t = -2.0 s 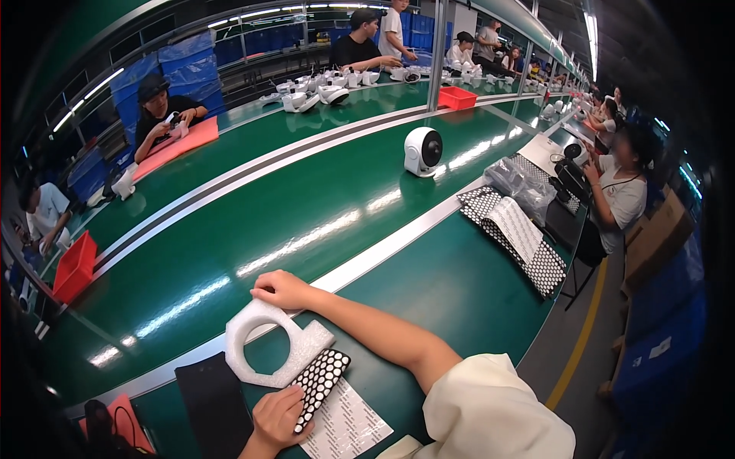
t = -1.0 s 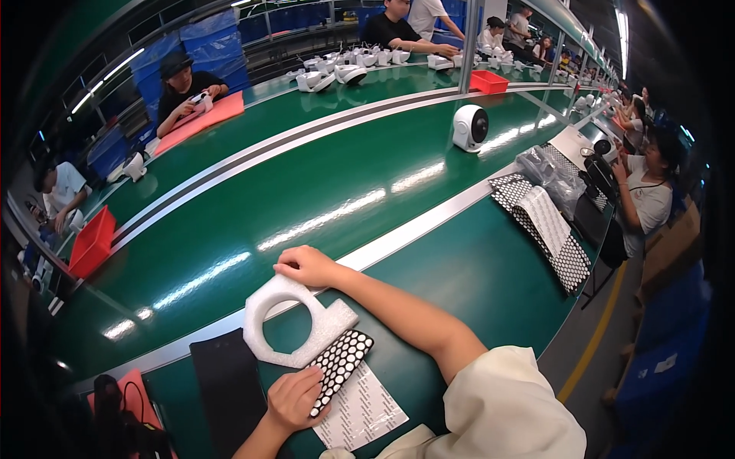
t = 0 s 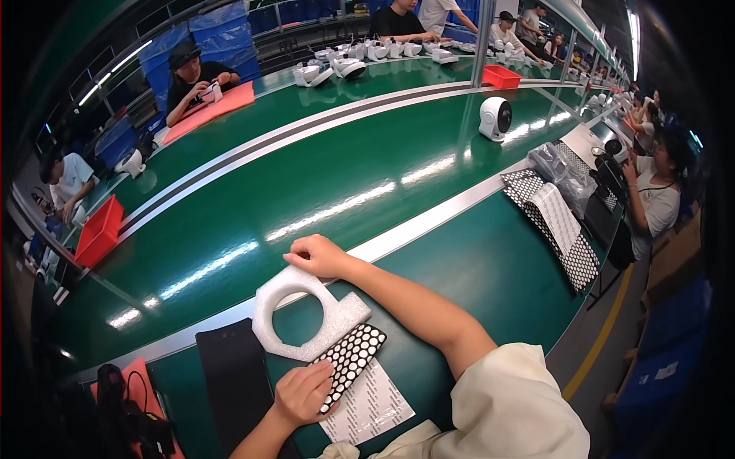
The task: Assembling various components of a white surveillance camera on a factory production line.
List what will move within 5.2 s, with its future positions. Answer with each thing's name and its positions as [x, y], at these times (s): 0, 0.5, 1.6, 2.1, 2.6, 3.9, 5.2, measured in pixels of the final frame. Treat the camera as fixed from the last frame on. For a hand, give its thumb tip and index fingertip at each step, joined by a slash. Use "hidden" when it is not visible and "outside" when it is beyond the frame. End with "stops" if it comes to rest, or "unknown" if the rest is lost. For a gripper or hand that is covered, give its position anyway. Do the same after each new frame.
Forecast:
black sheet of white adhesive dots: [350, 358] [351, 358] [353, 357] [356, 357] hidden [360, 353] [365, 352]

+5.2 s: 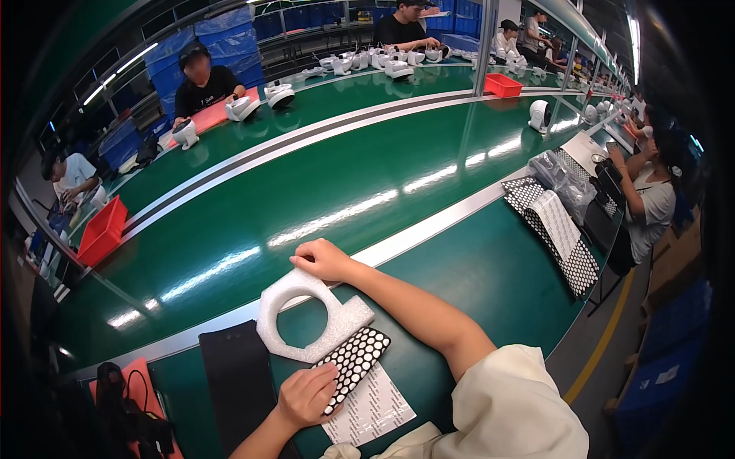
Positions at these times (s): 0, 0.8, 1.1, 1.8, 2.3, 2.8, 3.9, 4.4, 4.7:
black sheet of white adhesive dots: [354, 361] hidden hidden [350, 363] [350, 363] [349, 363] [345, 365] [344, 367] [339, 367]

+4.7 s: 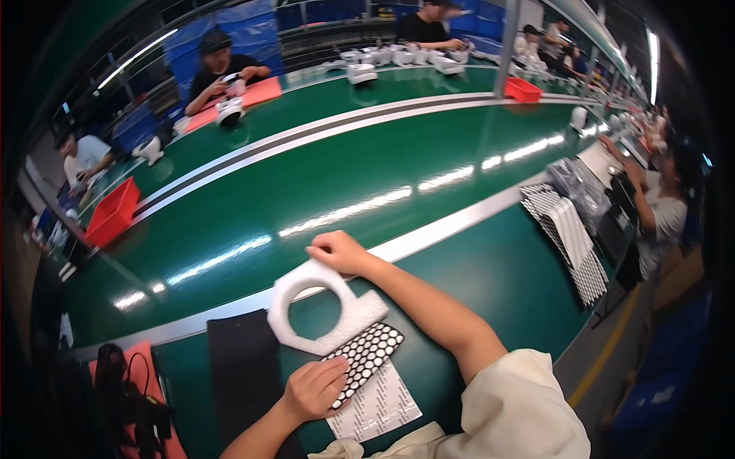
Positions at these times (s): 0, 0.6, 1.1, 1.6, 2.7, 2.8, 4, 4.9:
left hand: [350, 392]/[343, 379] [356, 384]/[351, 373] [351, 384]/[341, 373] [344, 385]/[338, 373] [337, 376]/[331, 371] [338, 376]/[331, 371] [357, 377]/[348, 364] [361, 379]/[351, 359]
right hand: [310, 251]/[319, 255] [326, 246]/[337, 251] [316, 248]/[328, 252] [312, 251]/[321, 255] [310, 249]/[318, 252] [310, 249]/[318, 253] [326, 242]/[335, 248] [330, 241]/[338, 247]

